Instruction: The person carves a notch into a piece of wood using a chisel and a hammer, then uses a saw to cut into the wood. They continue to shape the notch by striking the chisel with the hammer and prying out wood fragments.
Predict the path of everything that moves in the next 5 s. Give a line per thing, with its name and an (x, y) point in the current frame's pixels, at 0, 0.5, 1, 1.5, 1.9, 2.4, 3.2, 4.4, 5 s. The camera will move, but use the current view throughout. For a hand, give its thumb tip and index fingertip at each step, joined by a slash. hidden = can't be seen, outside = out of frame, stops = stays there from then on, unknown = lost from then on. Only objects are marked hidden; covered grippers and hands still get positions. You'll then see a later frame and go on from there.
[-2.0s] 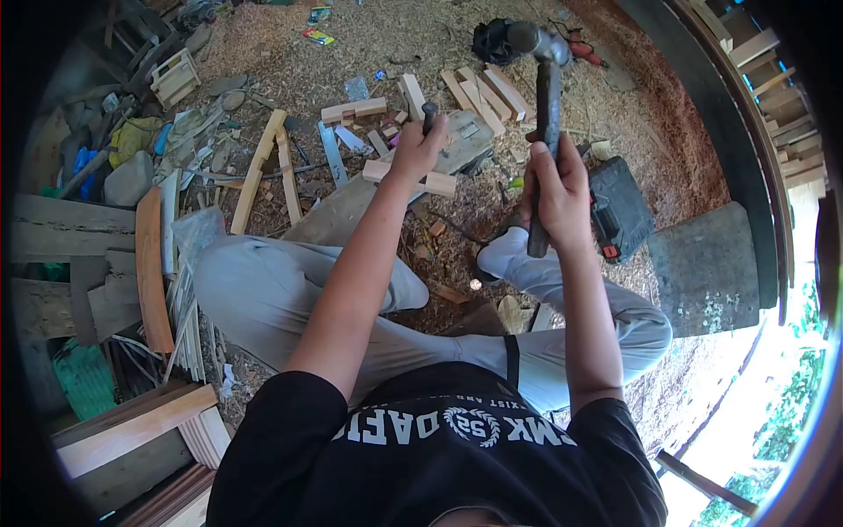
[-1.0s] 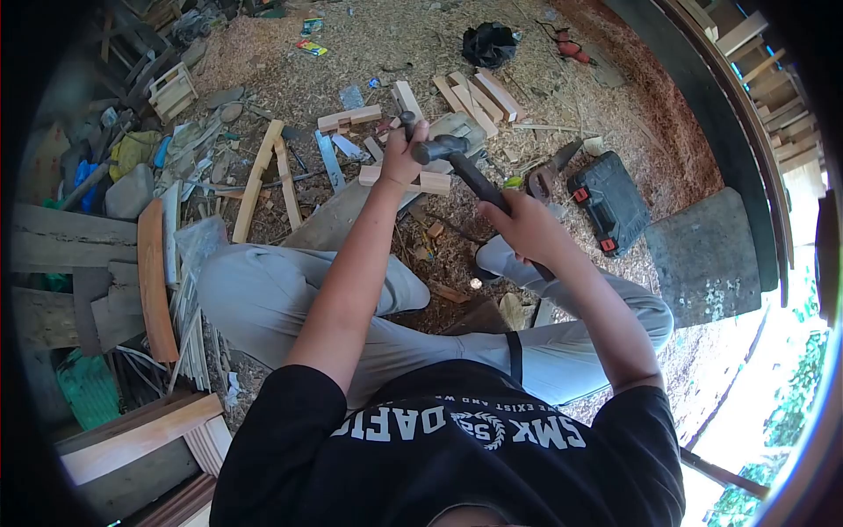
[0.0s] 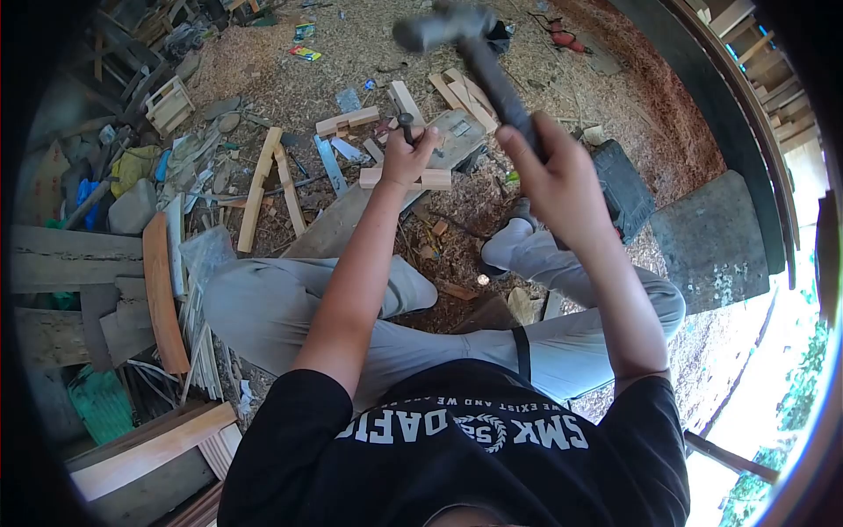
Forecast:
ball-peen hammer with dark handle: (498, 92) (452, 121) (444, 143) (456, 137) (473, 103) (483, 214) (464, 246) stops
dark steel chisel: (408, 140) (406, 140) (409, 140) (416, 140) (399, 135) (364, 121) (482, 173) (477, 194) (474, 197)
left hand: (436, 130)/(426, 150) (434, 131)/(424, 153) (430, 127)/(424, 145) (441, 128)/(431, 148) (424, 125)/(417, 144) (336, 83)/(356, 101) (504, 142)/(502, 158) (404, 178)/(397, 156) (403, 192)/(395, 172)
right hand: (499, 143)/(520, 151) (464, 163)/(495, 167) (457, 172)/(482, 171) (467, 166)/(488, 167) (477, 136)/(505, 147) (474, 224)/(480, 236) (464, 199)/(473, 185) (471, 197)/(472, 207) (454, 201)/(460, 200)

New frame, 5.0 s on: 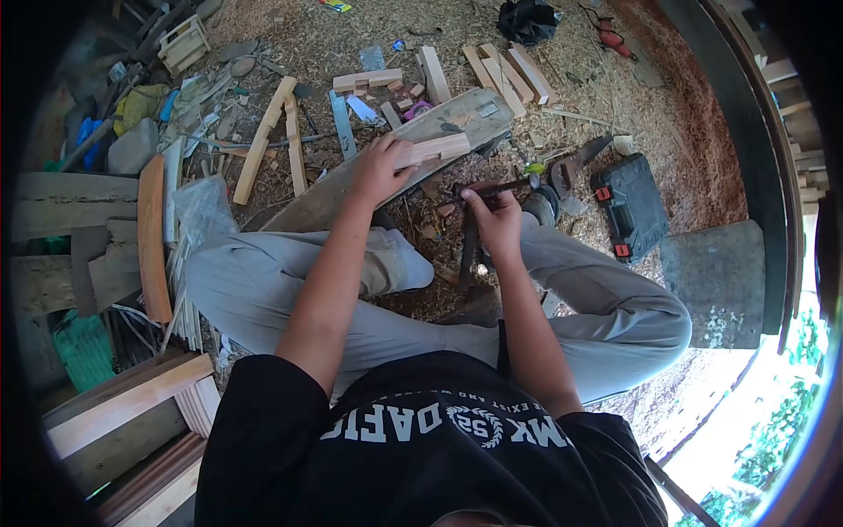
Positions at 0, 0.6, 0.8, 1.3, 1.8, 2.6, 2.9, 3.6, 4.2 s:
ball-peen hammer with dark handle: (469, 244) (469, 244) (469, 244) (469, 244) (469, 244) (469, 244) (469, 244) (481, 220) (548, 139)
dark steel chisel: (490, 191) (471, 115) (455, 105) (437, 107) (425, 106) (426, 110) (428, 113) (419, 110) (433, 97)
left hand: (414, 169)/(409, 145) (412, 167)/(409, 146) (412, 167)/(409, 145) (412, 168)/(408, 146) (412, 168)/(408, 145) (422, 93)/(417, 78) (442, 93)/(433, 85) (431, 68)/(420, 99) (449, 76)/(445, 108)
right hand: (468, 191)/(474, 191) (452, 122)/(465, 119) (439, 113)/(452, 109) (425, 118)/(436, 110) (413, 116)/(427, 106) (429, 130)/(434, 115) (458, 146)/(468, 134) (475, 228)/(489, 225) (544, 158)/(552, 163)

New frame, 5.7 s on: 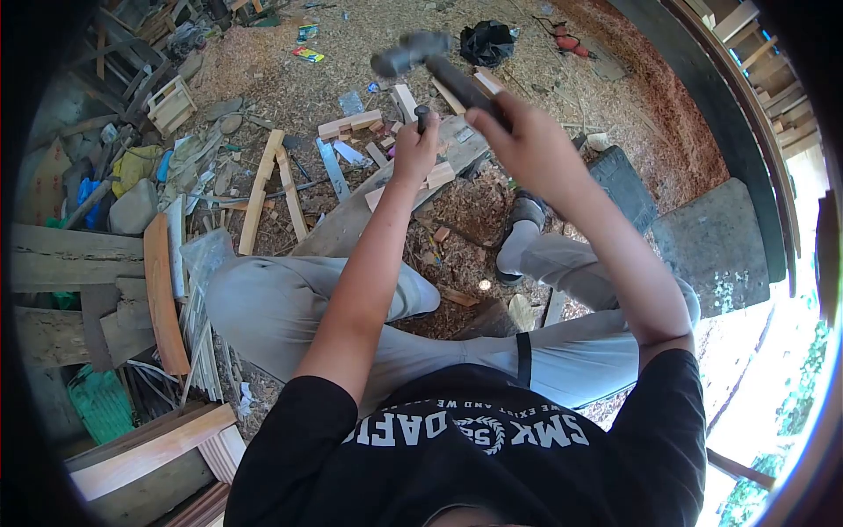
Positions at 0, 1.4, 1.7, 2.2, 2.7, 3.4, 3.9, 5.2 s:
ball-peen hammer with dark handle: (468, 92) (467, 120) (471, 75) (460, 124) (458, 122) (465, 95) (470, 129) (471, 121)
right hand: (471, 120)/(496, 125) (474, 143)/(500, 144) (473, 101)/(491, 98) (468, 134)/(492, 132) (468, 139)/(489, 131) (467, 124)/(487, 119) (474, 152)/(493, 144) (469, 142)/(487, 134)

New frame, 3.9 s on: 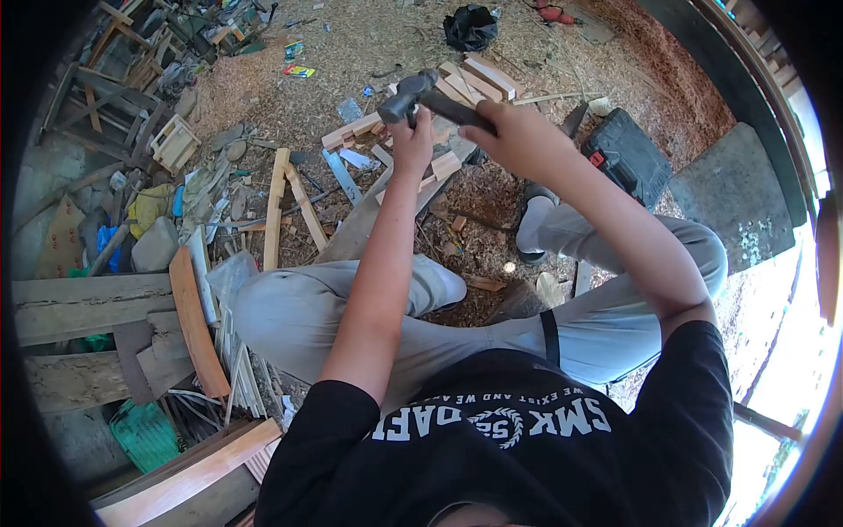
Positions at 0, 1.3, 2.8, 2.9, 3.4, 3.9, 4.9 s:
ball-peen hammer with dark handle: (456, 113) (453, 104) (461, 114) (460, 116) (497, 145) (498, 238) (493, 231)
dark steel chisel: (412, 134) (414, 132) (416, 135) (418, 135) (419, 136) (421, 144) (443, 138)
left hand: (422, 105)/(427, 135) (427, 108)/(428, 131) (429, 106)/(431, 135) (427, 105)/(432, 134) (430, 109)/(429, 138) (432, 123)/(431, 124) (392, 163)/(382, 151)
right hand: (466, 135)/(485, 124) (458, 126)/(476, 115) (470, 132)/(492, 127) (467, 133)/(488, 126) (490, 157)/(500, 170) (479, 195)/(486, 186) (456, 74)/(443, 103)

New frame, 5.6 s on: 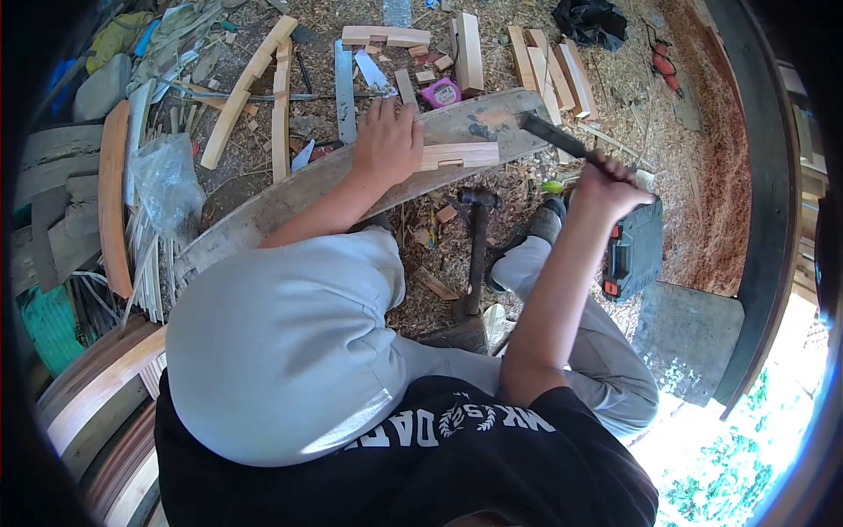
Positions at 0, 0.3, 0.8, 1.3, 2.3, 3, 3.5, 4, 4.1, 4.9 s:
dark steel chisel: (580, 150) (563, 163) (496, 108) (494, 122) (488, 151) stops
short notched wood piece: (441, 157) (441, 157) (401, 157) (330, 178) (485, 129) (561, 130) (553, 122) (546, 116) (544, 115) (538, 110)
hand saw with brown handle: (603, 190) (603, 190) (603, 190) (603, 190) (603, 190) (608, 192) (673, 172) (574, 148) (566, 145) (560, 137)
left hand: (417, 125)/(409, 107) (416, 124)/(408, 109) (374, 133)/(362, 115) (293, 160)/(289, 144) (450, 145)/(450, 118) (549, 124)/(535, 115) (540, 114)/(532, 106) (528, 119)/(533, 97) (527, 120)/(531, 99) (529, 100)/(522, 93)
right hand: (653, 204)/(630, 181) (656, 171)/(612, 164) (495, 103)/(496, 96) (384, 109)/(382, 96) (579, 186)/(586, 178) (570, 201)/(588, 199) (665, 219)/(664, 226) (580, 207)/(573, 221) (571, 198)/(565, 213) (566, 186)/(559, 200)

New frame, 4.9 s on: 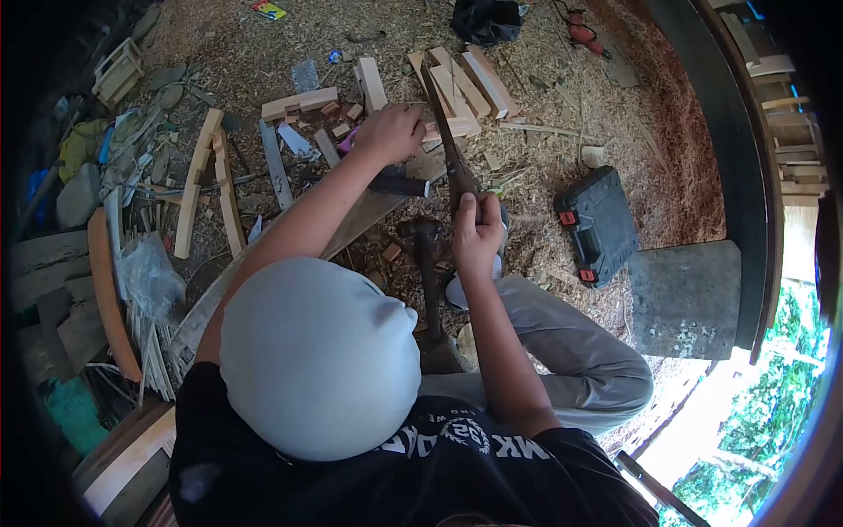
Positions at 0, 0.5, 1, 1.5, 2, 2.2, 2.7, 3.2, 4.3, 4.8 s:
hand saw with brown handle: (450, 149) (450, 150) (447, 149) (444, 149) (449, 146) (449, 146) (466, 138) (447, 149) stops
left hand: (420, 124)/(414, 119) (419, 125)/(412, 117) (418, 127)/(414, 118) (422, 139)/(418, 122) (421, 143)/(418, 127) (423, 148)/(419, 134) (419, 150)/(415, 132) (418, 111)/(401, 109) stops
right hand: (468, 194)/(467, 211) (465, 198)/(468, 214) (461, 198)/(468, 213) (448, 191)/(460, 160) (464, 190)/(471, 170) (472, 189)/(475, 175) (480, 200)/(486, 178) (455, 203)/(462, 183) (443, 206)/(453, 188) (437, 205)/(449, 186)

